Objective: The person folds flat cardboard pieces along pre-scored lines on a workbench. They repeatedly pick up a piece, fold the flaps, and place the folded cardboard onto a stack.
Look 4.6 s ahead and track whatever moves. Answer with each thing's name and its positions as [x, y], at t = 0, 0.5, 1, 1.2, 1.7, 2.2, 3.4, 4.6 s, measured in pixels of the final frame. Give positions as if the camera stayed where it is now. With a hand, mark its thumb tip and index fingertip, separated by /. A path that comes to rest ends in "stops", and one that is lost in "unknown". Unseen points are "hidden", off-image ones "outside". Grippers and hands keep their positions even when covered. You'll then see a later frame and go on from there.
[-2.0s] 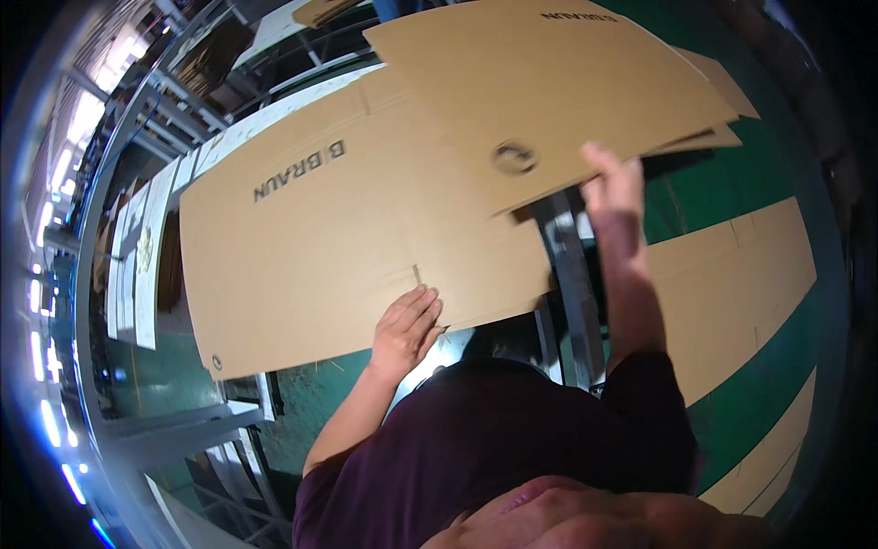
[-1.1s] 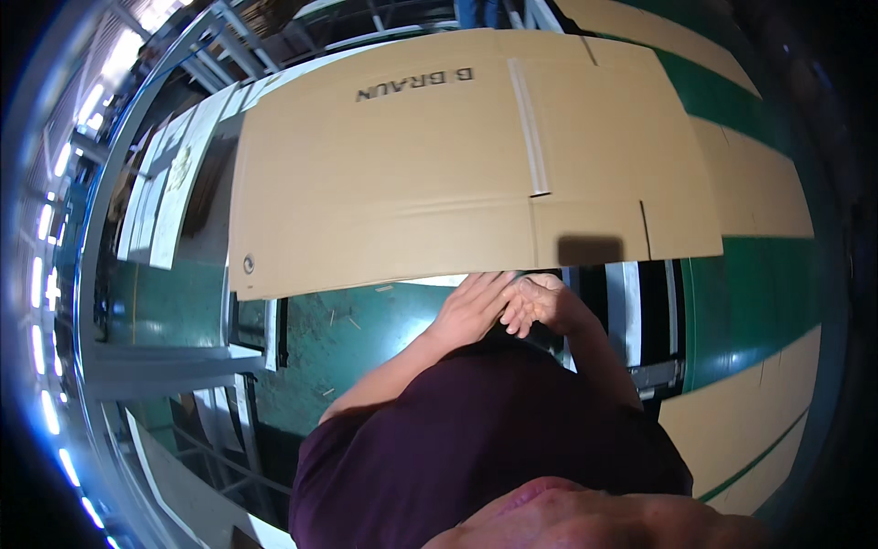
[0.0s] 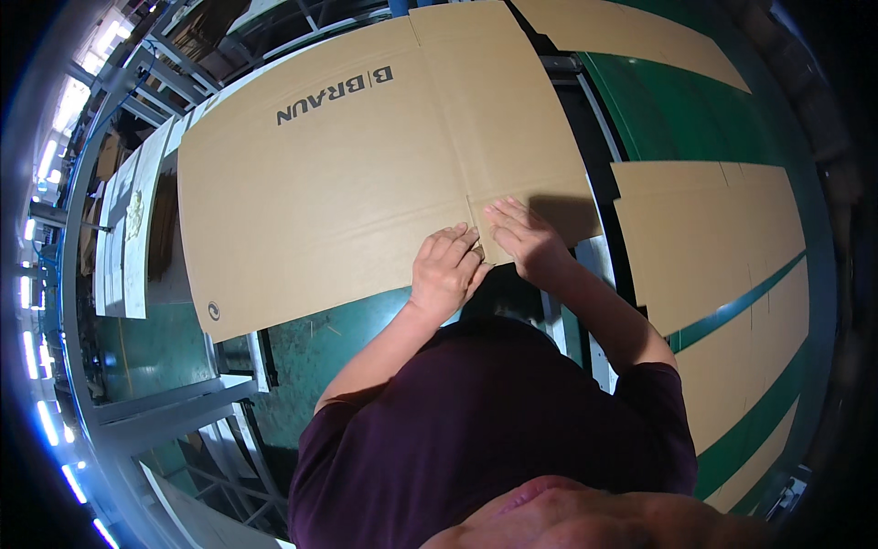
brown B|BRAUN cardboard blank: [384, 172] [424, 146] [424, 146] [424, 146] [424, 146] [424, 146] [424, 146] hidden
brown B|BRAUN cardboard blank: [707, 233] [707, 233] [693, 97] [745, 120] [722, 151] [638, 109] [249, 279] [455, 176]
left hand: [485, 265]/[478, 252] [459, 273]/[462, 244] [450, 279]/[444, 250] [457, 272]/[452, 245] [469, 269]/[465, 240] [466, 276]/[460, 246] [475, 284]/[474, 263] [484, 275]/[485, 259]
right hand: [510, 241]/[496, 231] [640, 228]/[650, 214] [662, 154]/[661, 138] [721, 176]/[718, 155] [801, 208]/[808, 214] [623, 182]/[619, 179] [426, 276]/[407, 281] [571, 242]/[565, 216]

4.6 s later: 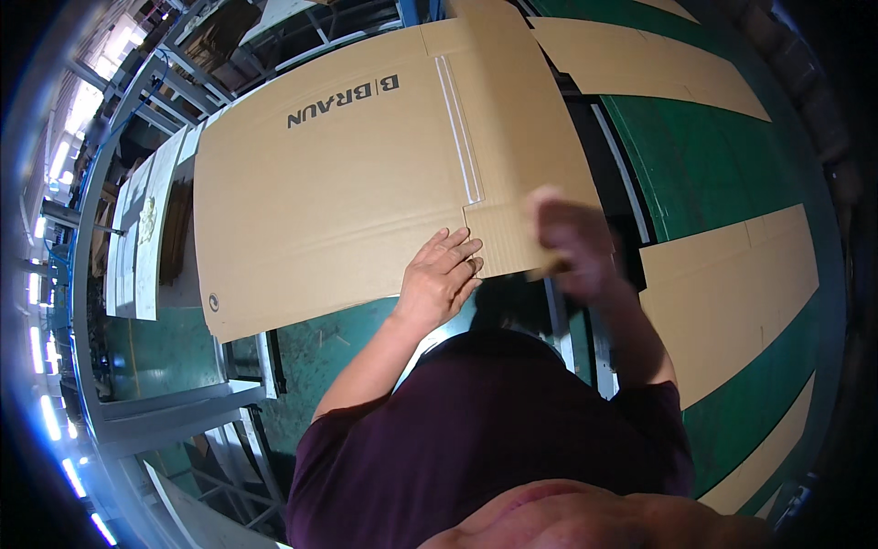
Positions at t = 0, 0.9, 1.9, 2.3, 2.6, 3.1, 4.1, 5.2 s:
brown B|BRAUN cardboard blank: [391, 172] [393, 193] [408, 224] [404, 255] [402, 238] [394, 203] [383, 186] [336, 194]
left hand: [479, 282]/[479, 266] [476, 282]/[477, 247] [191, 215]/[191, 229] [179, 213]/[180, 231] [182, 215]/[181, 237] [438, 247]/[440, 197] [503, 258]/[499, 241] [415, 279]/[412, 241]
right hand: [565, 246]/[557, 220] [560, 186]/[570, 152] [551, 115]/[550, 105] [525, 95]/[532, 93] [523, 95]/[533, 93] [526, 98]/[544, 98] [522, 55]/[539, 63] [651, 273]/[662, 257]

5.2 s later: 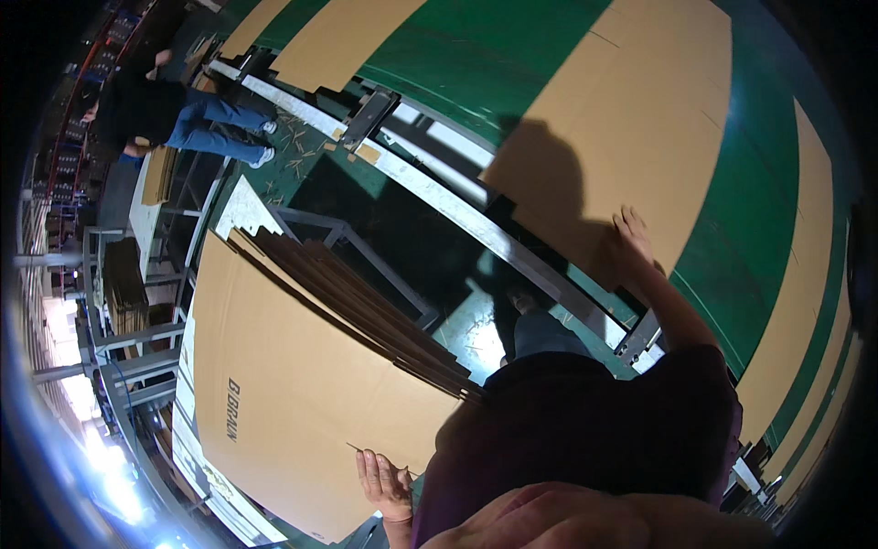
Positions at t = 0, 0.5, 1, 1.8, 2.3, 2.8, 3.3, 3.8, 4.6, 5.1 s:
brown B|BRAUN cardboard blank: [617, 137] [544, 71] [467, 110] [256, 224] [308, 479] [318, 414] [313, 384] [299, 448] [319, 445] [298, 438]
left hand: [407, 469]/[381, 455] [401, 460]/[376, 444] [405, 457]/[382, 445] [405, 451]/[381, 441] [422, 445]/[408, 433] [378, 537]/[377, 523] [351, 488]/[328, 485] [397, 455]/[385, 457] [400, 463]/[341, 450] [336, 461]/[310, 443]
right hand: [609, 240]/[610, 214] [561, 186]/[548, 158] [570, 119]/[600, 106] [341, 244]/[329, 215] [376, 494]/[377, 493] [431, 437]/[417, 422] [435, 285]/[426, 243] [405, 431]/[380, 439] [405, 460]/[380, 462] [309, 421]/[301, 411]

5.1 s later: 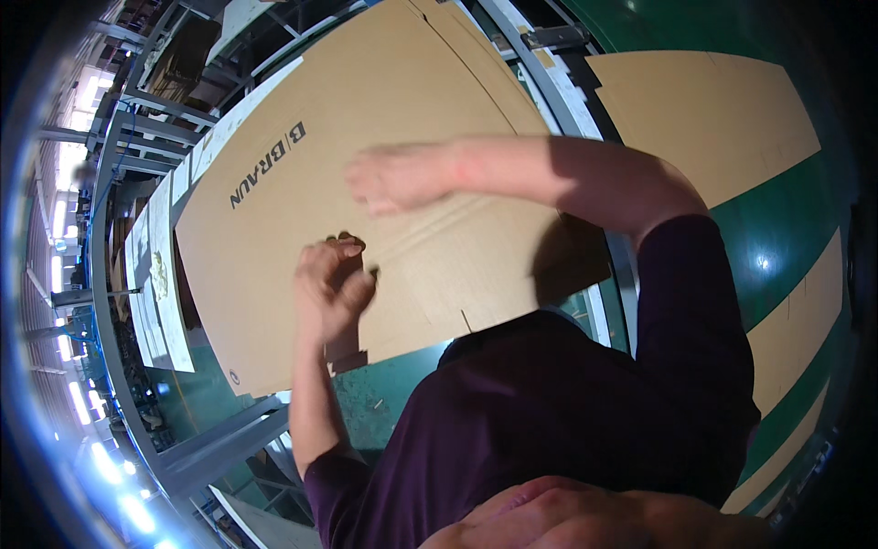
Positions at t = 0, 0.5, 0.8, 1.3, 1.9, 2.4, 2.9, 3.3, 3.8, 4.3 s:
brown B|BRAUN cardboard blank: [377, 206] [371, 220] [367, 216] [380, 210] [379, 218] [383, 223] [386, 217] [372, 210] [378, 225] [377, 216]
left hand: [369, 280]/[348, 244] [321, 171]/[297, 150] [318, 171]/[293, 152] [326, 169]/[298, 151] [326, 175]/[297, 155] [327, 173]/[295, 152] [316, 172]/[289, 150] [320, 171]/[293, 149] [321, 181]/[294, 157] [322, 180]/[294, 154]
right hand: [375, 213]/[374, 196] [312, 134]/[326, 124] [325, 145]/[336, 138] outside [328, 150]/[340, 140] [361, 233]/[368, 212] [438, 333]/[446, 328] [444, 332]/[436, 312] [343, 193]/[359, 181] [316, 133]/[341, 116]

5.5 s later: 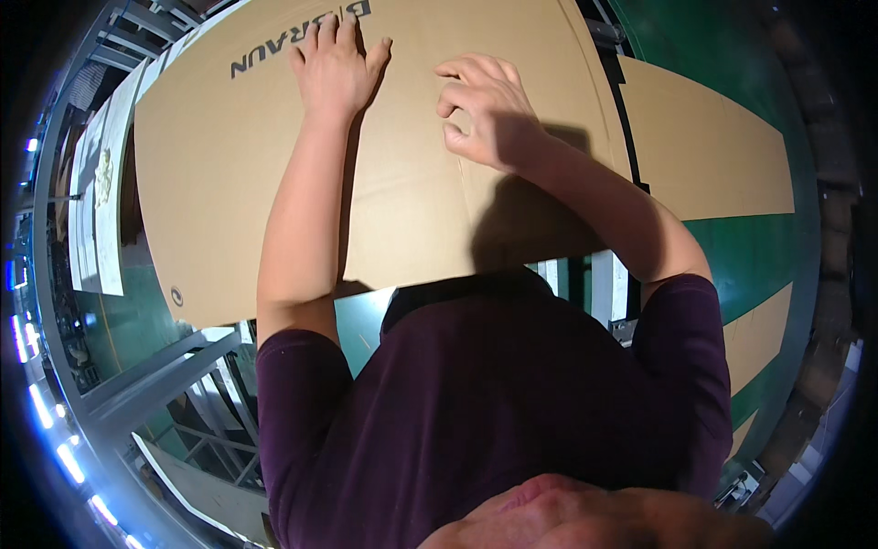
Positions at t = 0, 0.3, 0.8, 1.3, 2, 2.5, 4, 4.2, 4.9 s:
brown B|BRAUN cardboard blank: [377, 151] [373, 136] [365, 124] [365, 124] [365, 124] [365, 124] [365, 124] hidden hidden
brown B|BRAUN cardboard blank: [707, 144] [707, 144] [707, 144] [707, 144] [707, 144] [733, 177] [384, 165] [380, 168] [444, 137]
left hand: [385, 42]/[348, 14] [377, 43]/[344, 19] [484, 245]/[478, 195] [481, 248]/[483, 204] [438, 260]/[456, 206] [450, 251]/[465, 202] [470, 221]/[445, 206] [489, 261]/[492, 237] [499, 263]/[505, 238]
right hand: [449, 121]/[455, 112] [454, 119]/[457, 118] [486, 39]/[485, 25] [434, 61]/[442, 11] [660, 201]/[667, 188] [818, 250]/[814, 252] [391, 254]/[383, 255] [325, 281]/[319, 292] [702, 195]/[706, 185]

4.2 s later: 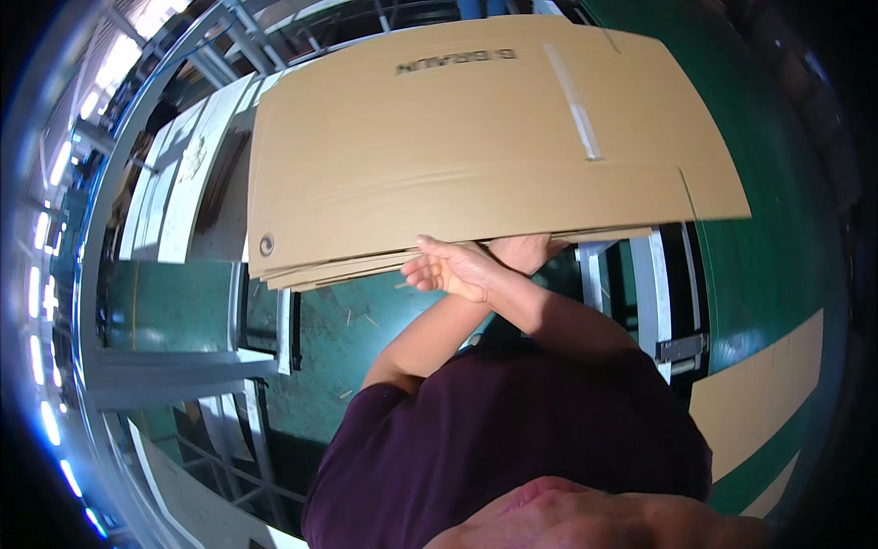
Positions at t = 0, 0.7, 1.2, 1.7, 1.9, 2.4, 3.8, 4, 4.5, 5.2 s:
brown B|BRAUN cardboard blank: [487, 144] [516, 153] [516, 155] [509, 159] [518, 154] [487, 152] [460, 155] [461, 150] [465, 147] [458, 166]
left hand: [556, 235]/[558, 212] [563, 237]/[568, 212] [515, 128]/[523, 106] [534, 173]/[545, 162] [545, 198]/[543, 179] [559, 244]/[558, 217] [228, 163]/[233, 179] [230, 163]/[227, 188] [239, 158]/[233, 184] [496, 193]/[496, 158]
right hand: [424, 238]/[413, 254] [715, 198]/[718, 194] [713, 195]/[719, 190] [719, 194]/[727, 191] [725, 175]/[737, 167] [585, 224]/[574, 212] [588, 87]/[599, 78] [583, 86]/[602, 79] [580, 84]/[602, 83] [585, 76]/[610, 75]

